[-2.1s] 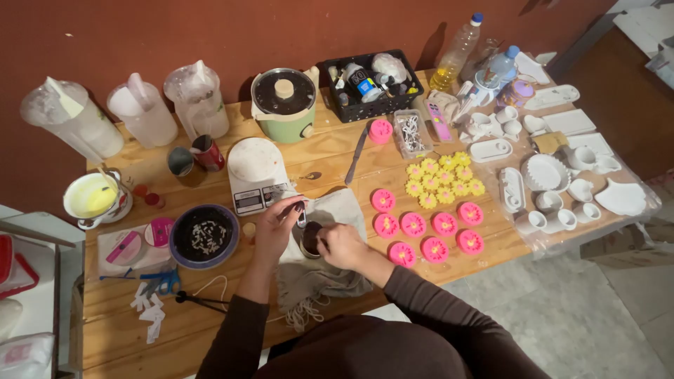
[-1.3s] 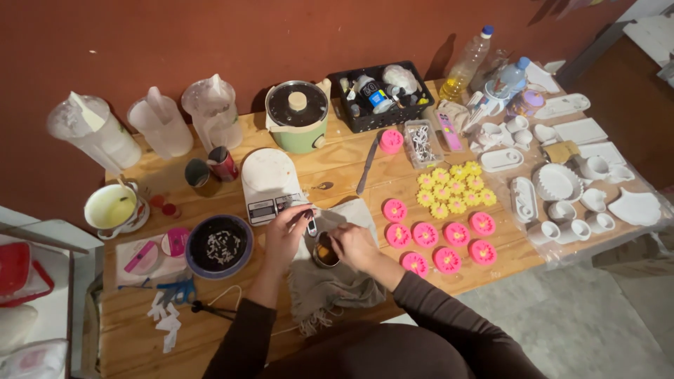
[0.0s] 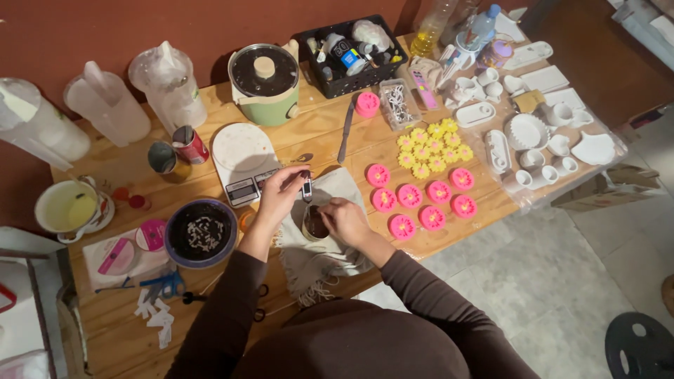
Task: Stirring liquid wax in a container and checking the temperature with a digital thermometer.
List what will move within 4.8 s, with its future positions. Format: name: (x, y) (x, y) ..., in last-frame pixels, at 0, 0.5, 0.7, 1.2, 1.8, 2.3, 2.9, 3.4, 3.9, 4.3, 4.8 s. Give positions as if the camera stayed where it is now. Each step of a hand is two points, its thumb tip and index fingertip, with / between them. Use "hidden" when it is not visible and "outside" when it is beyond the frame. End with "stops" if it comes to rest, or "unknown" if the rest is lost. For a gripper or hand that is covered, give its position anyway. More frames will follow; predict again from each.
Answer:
digital probe thermometer: (306, 188) (307, 188) (305, 187) (305, 190) (301, 202) (301, 202) (301, 204) (296, 211) (291, 214) stops
thin stirring stick: (318, 214) (318, 214) (320, 221) (321, 224) (318, 217) (316, 220) (313, 213) (309, 209) (305, 219) stops
left hand: (304, 177)/(308, 167) (304, 177)/(308, 167) (302, 176)/(306, 168) (302, 179)/(306, 170) (299, 194)/(302, 182) (298, 195)/(301, 183) (298, 195)/(302, 184) (295, 212)/(296, 194) (290, 215)/(290, 201) stops
right hand: (324, 214)/(321, 211) (325, 215)/(321, 212) (327, 225)/(325, 223) (328, 228)/(326, 226) (322, 216)/(320, 214) (319, 223)/(318, 221) (319, 214)/(317, 210) (316, 210)/(313, 207) (307, 212)/(307, 212) (308, 211)/(306, 210) (305, 218)/(304, 218)

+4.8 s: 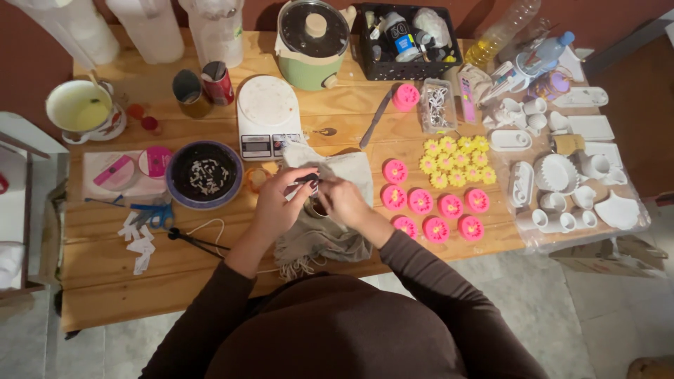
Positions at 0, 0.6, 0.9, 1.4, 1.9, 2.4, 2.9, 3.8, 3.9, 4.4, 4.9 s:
right hand: (320, 193)/(320, 192) (327, 199)/(325, 200) (317, 191)/(318, 189) (318, 193)/(318, 193) (318, 196)/(319, 194) (320, 202)/(324, 196) (324, 204)/(326, 205) (328, 205)/(330, 202) (333, 196)/(335, 192) (326, 198)/(326, 191) (321, 203)/(322, 199)

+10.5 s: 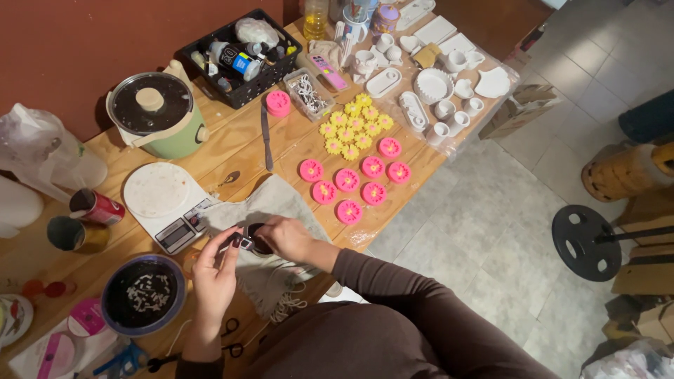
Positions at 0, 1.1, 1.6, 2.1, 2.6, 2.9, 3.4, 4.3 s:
digital probe thermometer: (243, 242) (245, 240) (246, 239) (246, 240) (248, 239) (248, 238) (244, 237) (238, 219)
left hand: (236, 243)/(234, 228) (238, 240)/(237, 226) (240, 240)/(238, 225) (239, 241)/(238, 225) (240, 239)/(239, 223) (241, 238)/(240, 222) (239, 238)/(237, 222) (230, 215)/(228, 203)
right hand: (264, 240)/(260, 236) (269, 242)/(267, 239) (270, 242)/(271, 239) (272, 242)/(273, 240) (273, 242)/(276, 239) (268, 236)/(265, 232) stops

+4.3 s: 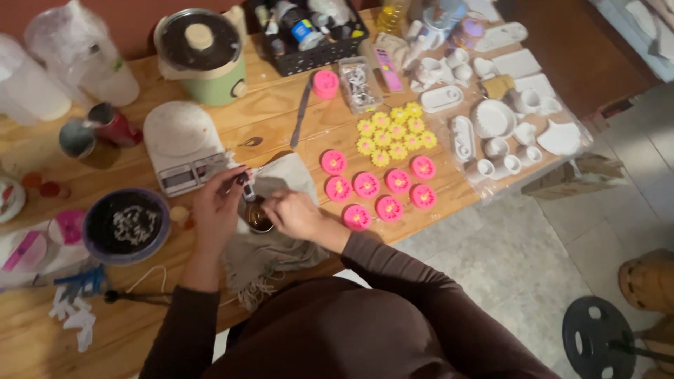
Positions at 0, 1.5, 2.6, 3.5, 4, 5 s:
left hand: (240, 182)/(243, 170) (234, 175)/(241, 167) (235, 190)/(238, 179) (231, 188)/(236, 176) stops

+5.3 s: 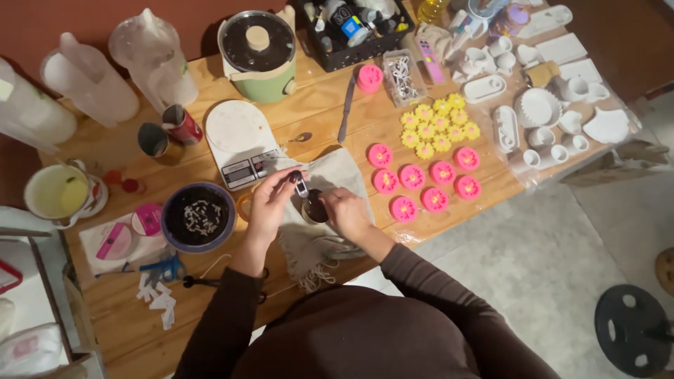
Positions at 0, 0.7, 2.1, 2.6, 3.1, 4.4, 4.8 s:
digital probe thermometer: (300, 186) (301, 186) (300, 185) (302, 185) (301, 184) (300, 176) (305, 170)
thin stirring stick: (319, 199) (320, 211) (321, 201) (317, 201) (318, 200) (323, 211) (328, 209)
left hand: (293, 180)/(299, 168) (294, 179)/(301, 168) (294, 177)/(300, 167) (296, 178)/(301, 167) (295, 177)/(302, 167) (292, 166)/(299, 157) (297, 156)/(304, 150)
right hand: (323, 201)/(324, 199) (324, 213)/(327, 212) (326, 204)/(325, 200) (321, 202)/(321, 200) (322, 204)/(321, 200) (327, 214)/(327, 211) (331, 215)/(333, 213)

